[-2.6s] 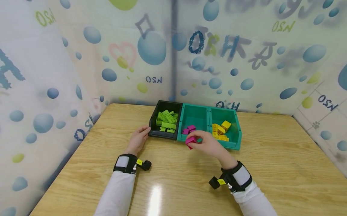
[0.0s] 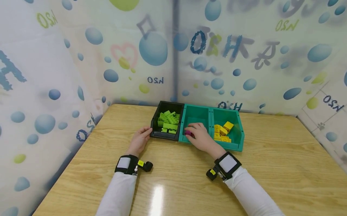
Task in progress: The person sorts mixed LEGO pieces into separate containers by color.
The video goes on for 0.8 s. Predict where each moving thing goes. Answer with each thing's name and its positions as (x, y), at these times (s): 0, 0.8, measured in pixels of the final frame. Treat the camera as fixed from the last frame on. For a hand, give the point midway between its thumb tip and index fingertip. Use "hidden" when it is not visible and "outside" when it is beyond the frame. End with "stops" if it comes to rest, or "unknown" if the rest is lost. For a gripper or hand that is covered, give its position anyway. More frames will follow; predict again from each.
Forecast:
right hand: (182, 133) (173, 194)

